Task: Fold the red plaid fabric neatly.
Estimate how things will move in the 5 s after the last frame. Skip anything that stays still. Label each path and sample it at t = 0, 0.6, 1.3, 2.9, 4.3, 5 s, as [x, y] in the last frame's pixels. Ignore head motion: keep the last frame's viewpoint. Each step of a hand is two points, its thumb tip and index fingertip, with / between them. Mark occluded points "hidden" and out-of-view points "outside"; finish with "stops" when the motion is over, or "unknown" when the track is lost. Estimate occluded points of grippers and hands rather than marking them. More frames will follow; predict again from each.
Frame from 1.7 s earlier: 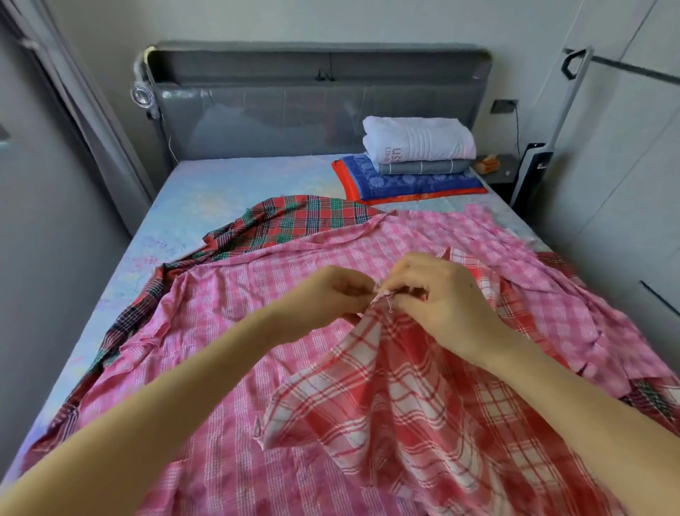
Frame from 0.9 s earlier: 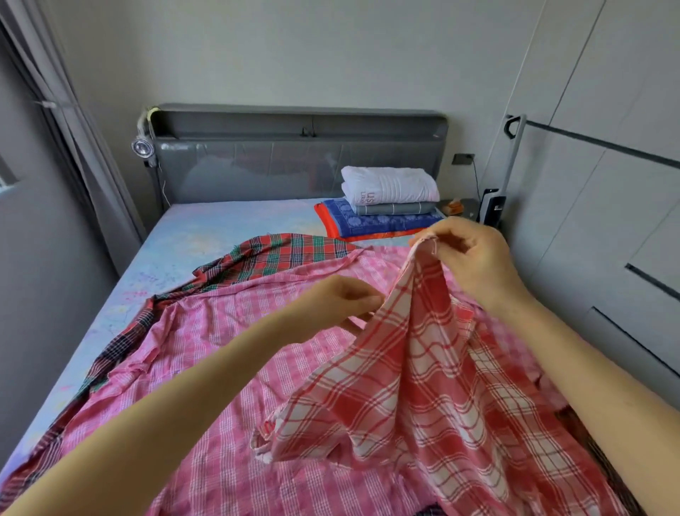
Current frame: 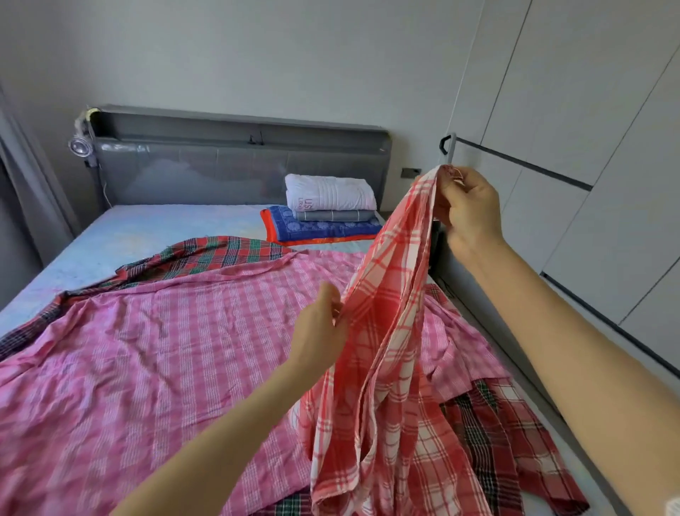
red and white plaid fabric: [382, 378] [437, 387] [420, 367] [377, 142] [270, 25] [273, 298]
left hand: [345, 308]/[340, 304] [449, 304]/[437, 318] [346, 386]/[346, 384] outside outside [2, 254]/[32, 240]
right hand: [436, 175]/[432, 177] [450, 173]/[446, 179] [476, 151]/[479, 159] outside outside [442, 223]/[442, 224]

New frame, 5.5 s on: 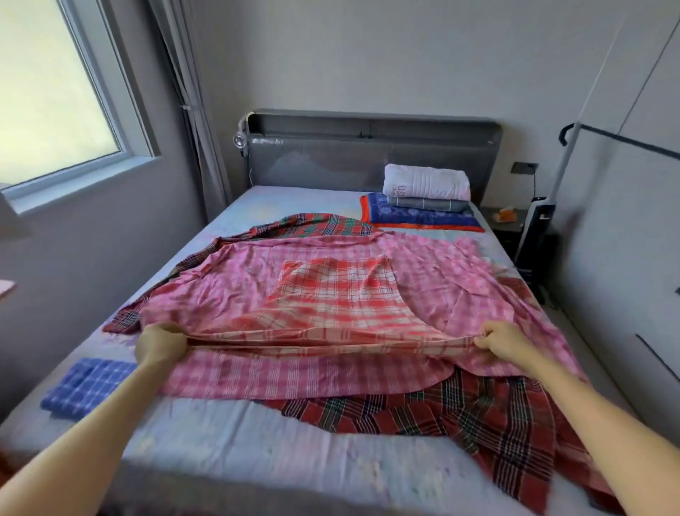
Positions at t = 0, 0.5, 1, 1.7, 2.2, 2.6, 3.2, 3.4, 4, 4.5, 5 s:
red and white plaid fabric: [335, 309] [369, 443] [356, 423] [345, 390] [347, 386] [347, 396] [346, 415] [347, 419] [342, 399] [344, 409] [345, 397]
left hand: [178, 347]/[190, 337] [118, 439]/[145, 454] [228, 368]/[228, 388] [268, 341]/[271, 341] [287, 330]/[280, 337] [281, 334]/[274, 335] [299, 369]/[290, 366] [281, 384]/[277, 381] [266, 333]/[260, 334] [260, 456]/[247, 467] [251, 458]/[250, 456]
right hand: [479, 341]/[486, 343] [550, 430]/[562, 429] [478, 376]/[478, 388] [415, 337]/[416, 339] [412, 330]/[412, 331] [400, 334]/[400, 330] [401, 375]/[402, 367] [412, 377]/[416, 376] [399, 326]/[402, 320] [424, 499]/[410, 464] [445, 441]/[427, 432]

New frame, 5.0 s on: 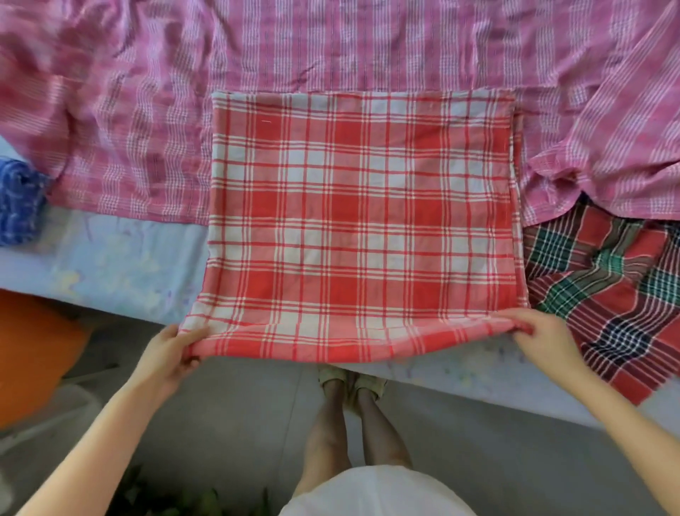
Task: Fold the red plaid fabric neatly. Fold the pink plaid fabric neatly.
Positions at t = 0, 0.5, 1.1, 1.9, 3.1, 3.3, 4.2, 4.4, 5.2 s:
red and white plaid fabric: [363, 229] [366, 168] [368, 164] [353, 156] [281, 142] [272, 154] [248, 184] [228, 189] outside
left hand: [209, 331]/[206, 330] [191, 122]/[194, 112] [232, 87]/[241, 85] [378, 185]/[387, 180] [262, 169]/[272, 166] [201, 160]/[225, 171] [191, 190]/[213, 203] [152, 196]/[152, 199] outside
right hand: [521, 333]/[494, 313] [517, 91]/[524, 74] [508, 99]/[537, 77] [477, 155]/[487, 149] [296, 152]/[310, 127] [208, 198]/[223, 172] [226, 212]/[232, 211] [237, 184]/[243, 186] outside

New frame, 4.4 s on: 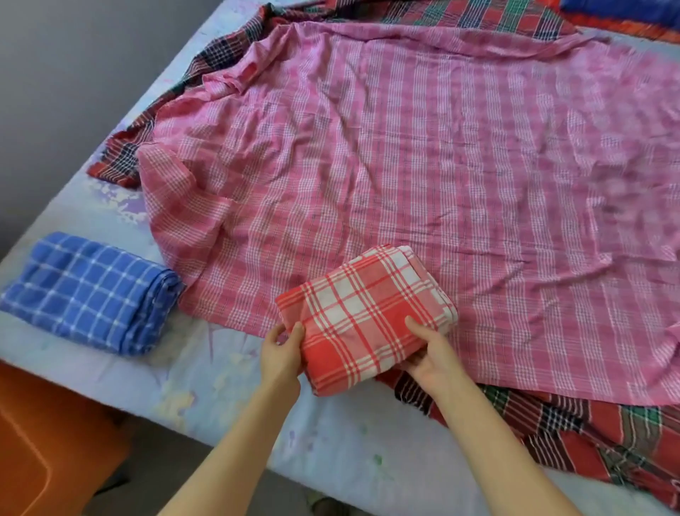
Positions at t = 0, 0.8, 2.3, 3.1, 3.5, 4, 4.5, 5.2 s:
red and white plaid fabric: [364, 317] [3, 262] hidden hidden hidden hidden hidden hidden
pink plaid fabric: [446, 181] [446, 181] [445, 187] [458, 168] [485, 186] [510, 200] [508, 189] [398, 166]
left hand: [302, 323]/[294, 322] [6, 243]/[7, 230] [554, 292]/[540, 303] [645, 293]/[636, 288] outside outside outside [455, 129]/[472, 124]
right hand: [397, 324]/[398, 324] [125, 317]/[142, 302] [603, 311]/[594, 312] outside outside outside outside [492, 145]/[482, 128]

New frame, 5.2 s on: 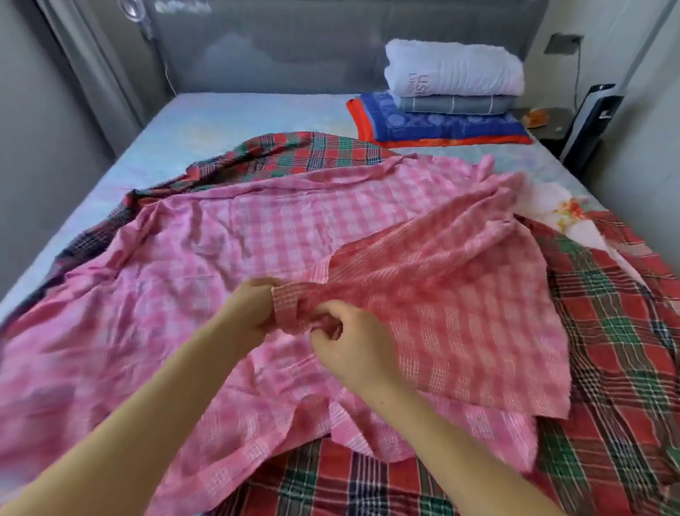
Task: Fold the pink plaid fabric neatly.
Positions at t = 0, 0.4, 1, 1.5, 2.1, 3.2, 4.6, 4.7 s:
pink plaid fabric: [297, 282] [219, 319] [155, 343] [157, 331] [151, 306] hidden hidden hidden
left hand: [290, 300]/[302, 293] [173, 343]/[170, 333] [46, 407]/[48, 395] [58, 447]/[55, 437] outside unknown
right hand: [311, 323]/[301, 308] [183, 326]/[183, 357] outside/[6, 391] [78, 366]/[74, 389] [62, 305]/[76, 321] unknown

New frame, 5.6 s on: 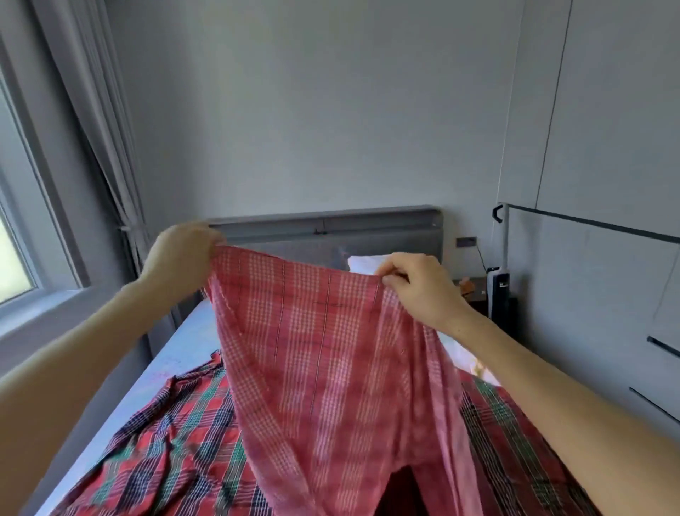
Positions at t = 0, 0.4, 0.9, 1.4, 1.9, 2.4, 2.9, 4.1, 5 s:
pink plaid fabric: [340, 388] [352, 478] [382, 460] [383, 367] [353, 323] [349, 410] [335, 317] [323, 387] outside
left hand: [214, 248]/[215, 250] [372, 336]/[362, 350] [406, 314]/[409, 322] [395, 185]/[401, 183] [227, 197]/[227, 200] [237, 310]/[244, 309] [253, 269]/[254, 271] [206, 434]/[180, 425] outside
right hand: [386, 275]/[374, 277] [372, 343]/[365, 338] [413, 379]/[429, 365] [446, 411]/[446, 415] [536, 243]/[524, 226] [427, 316]/[438, 316] [421, 261]/[419, 264] [463, 412]/[467, 411] outside

